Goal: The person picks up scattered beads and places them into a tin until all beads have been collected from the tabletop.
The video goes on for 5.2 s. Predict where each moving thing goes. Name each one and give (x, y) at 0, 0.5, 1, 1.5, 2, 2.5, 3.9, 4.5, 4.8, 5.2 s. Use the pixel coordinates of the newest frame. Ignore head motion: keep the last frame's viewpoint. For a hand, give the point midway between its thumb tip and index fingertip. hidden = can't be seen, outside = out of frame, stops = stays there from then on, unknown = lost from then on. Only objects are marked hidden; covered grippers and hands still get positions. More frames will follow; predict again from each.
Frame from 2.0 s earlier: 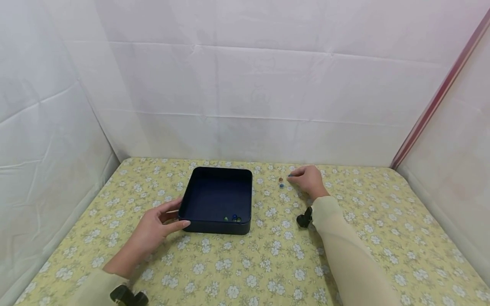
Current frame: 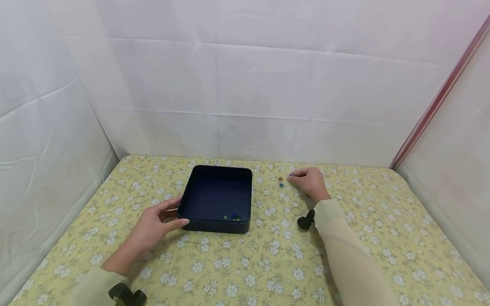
blue glass bead: (291, 175) (290, 175) (289, 177) (285, 179) (277, 182) (266, 184) (240, 184) (233, 183) (229, 182) (222, 181)
right hand: (283, 176) (282, 176) (281, 178) (277, 181) (270, 184) (259, 186) (235, 185) (227, 184) (224, 183) (217, 181)

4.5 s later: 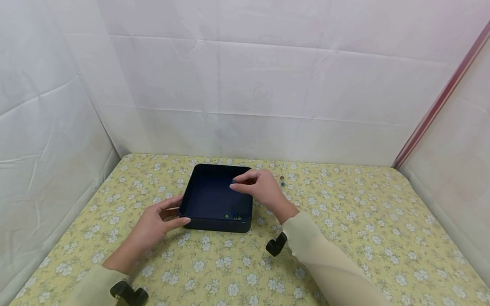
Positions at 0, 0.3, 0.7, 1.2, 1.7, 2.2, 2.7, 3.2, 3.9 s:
blue glass bead: (234, 182) (230, 181) (224, 180) (217, 179) (215, 182) (215, 188) (217, 192) (216, 195) (225, 213)
right hand: (228, 183) (225, 182) (219, 180) (212, 181) (208, 184) (208, 189) (210, 193) (211, 192) (214, 186)

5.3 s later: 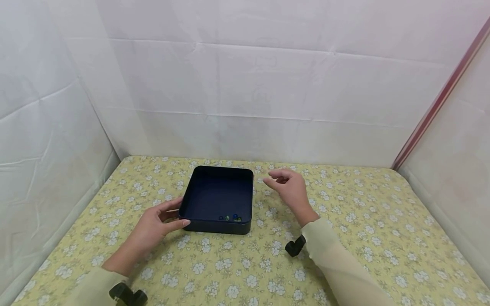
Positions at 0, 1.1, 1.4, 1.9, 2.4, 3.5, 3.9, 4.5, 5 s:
right hand: (260, 176) (272, 182) (273, 184) stops

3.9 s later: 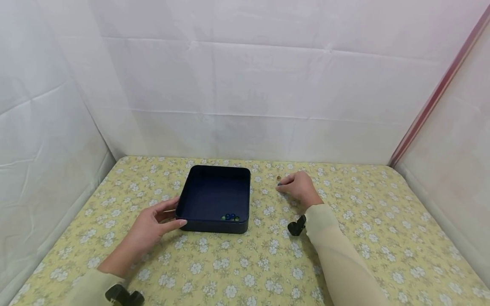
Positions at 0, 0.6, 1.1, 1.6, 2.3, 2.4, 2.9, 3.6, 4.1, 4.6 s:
blue glass bead: (279, 184) (280, 184) (280, 185) (275, 187) (263, 186) (261, 186) (251, 185) (234, 183) (223, 180) (217, 182)
right hand: (272, 185) (272, 185) (271, 185) (267, 188) (255, 187) (253, 187) (244, 186) (228, 184) (217, 183) (212, 184)

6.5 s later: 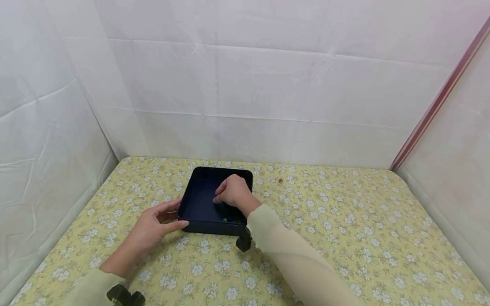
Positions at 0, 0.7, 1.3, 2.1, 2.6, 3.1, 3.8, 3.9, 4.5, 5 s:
blue glass bead: (215, 198) (219, 212) stops
amber glass bead: (280, 180) (280, 180) (280, 180) (280, 180) (281, 179) (280, 178) (277, 177) (275, 176) (263, 174) (244, 177)
right hand: (211, 197) (226, 176) (257, 163) (270, 173) (272, 179) (272, 181) (269, 179) (267, 178) (256, 175) (238, 180)

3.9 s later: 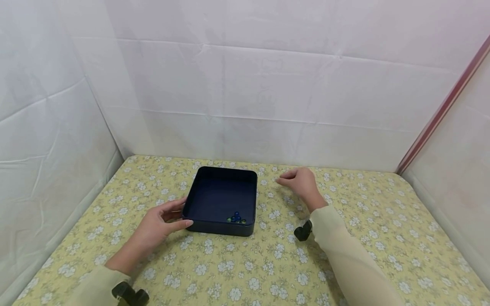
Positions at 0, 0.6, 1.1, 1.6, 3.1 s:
amber glass bead: (279, 177) (268, 174) (249, 178) (235, 182) (220, 192)
right hand: (271, 179) (260, 176) (243, 180) (230, 185) (215, 192)

